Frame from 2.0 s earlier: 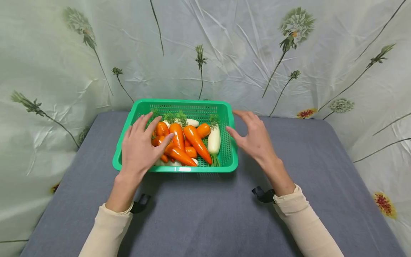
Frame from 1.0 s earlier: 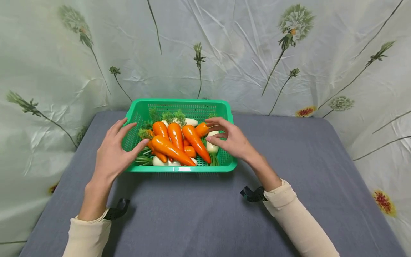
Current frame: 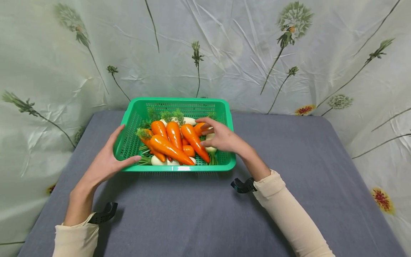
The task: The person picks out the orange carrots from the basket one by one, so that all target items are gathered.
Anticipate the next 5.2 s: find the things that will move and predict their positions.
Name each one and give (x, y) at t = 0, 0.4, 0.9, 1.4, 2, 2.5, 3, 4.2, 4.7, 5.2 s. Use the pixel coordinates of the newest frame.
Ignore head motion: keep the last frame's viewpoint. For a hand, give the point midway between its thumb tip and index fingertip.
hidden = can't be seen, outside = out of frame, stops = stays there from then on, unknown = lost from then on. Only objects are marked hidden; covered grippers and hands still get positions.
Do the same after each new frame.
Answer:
orange carrot: (194, 141) (194, 141) (193, 143) (195, 136) (207, 126) (216, 120) (227, 117) (240, 126) (241, 131) (242, 133)
right hand: (195, 133) (192, 137) (189, 143) (190, 136) (203, 125) (214, 119) (226, 115) (239, 125) (240, 128) (239, 132)

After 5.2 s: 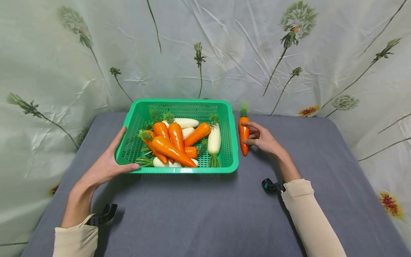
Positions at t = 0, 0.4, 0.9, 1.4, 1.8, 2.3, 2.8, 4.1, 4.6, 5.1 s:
right hand: (242, 133) (242, 135) (244, 131) (243, 123) (235, 121) (223, 123) (207, 131) (183, 145) (178, 150) (178, 156)

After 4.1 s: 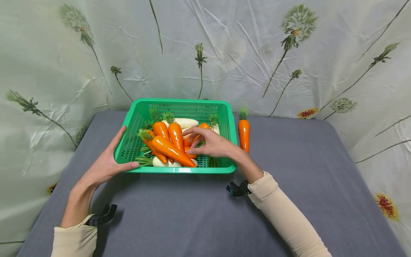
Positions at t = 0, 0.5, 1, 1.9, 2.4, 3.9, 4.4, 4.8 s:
orange carrot: (171, 151) (171, 151) (171, 153) (187, 136) (195, 132) (220, 124) (231, 121) (240, 122)
right hand: (183, 145) (178, 150) (178, 156) (186, 135) (194, 127) (220, 118) (232, 115) (241, 116)

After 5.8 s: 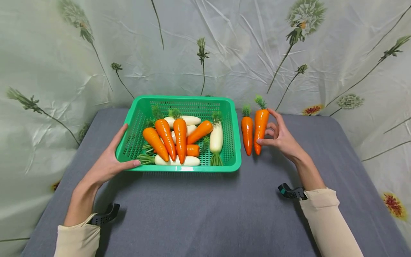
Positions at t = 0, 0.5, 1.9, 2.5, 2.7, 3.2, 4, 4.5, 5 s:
right hand: (261, 125) (264, 129) (259, 131) (260, 130) (260, 130) (260, 127) (245, 119) (235, 118) (223, 120)

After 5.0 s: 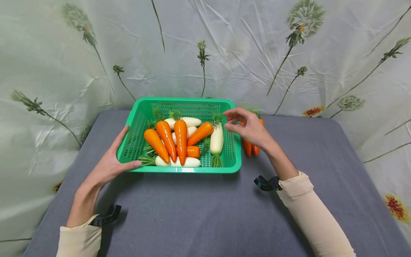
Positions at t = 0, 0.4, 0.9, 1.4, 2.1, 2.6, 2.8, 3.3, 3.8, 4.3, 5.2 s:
orange carrot: (181, 140) (181, 140) (181, 140) (181, 140) (181, 140) (181, 140) (182, 141) (182, 140) (188, 136) (199, 129) (219, 122)
right hand: (223, 121) (213, 124) (204, 125) (198, 126) (186, 133) (179, 137) (178, 139) (177, 142) (182, 137) (193, 125) (218, 113)

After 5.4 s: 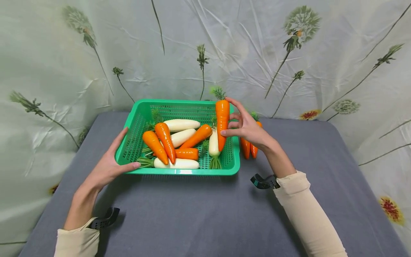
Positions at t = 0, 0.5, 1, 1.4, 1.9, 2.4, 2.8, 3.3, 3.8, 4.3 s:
orange carrot: (222, 124) (233, 123) (242, 122) (246, 125) (254, 128) (259, 133) (262, 135) (263, 138) stops
right hand: (222, 115) (233, 113) (243, 113) (248, 116) (255, 120) (262, 125) (264, 127) (265, 132) (267, 133) (268, 133)

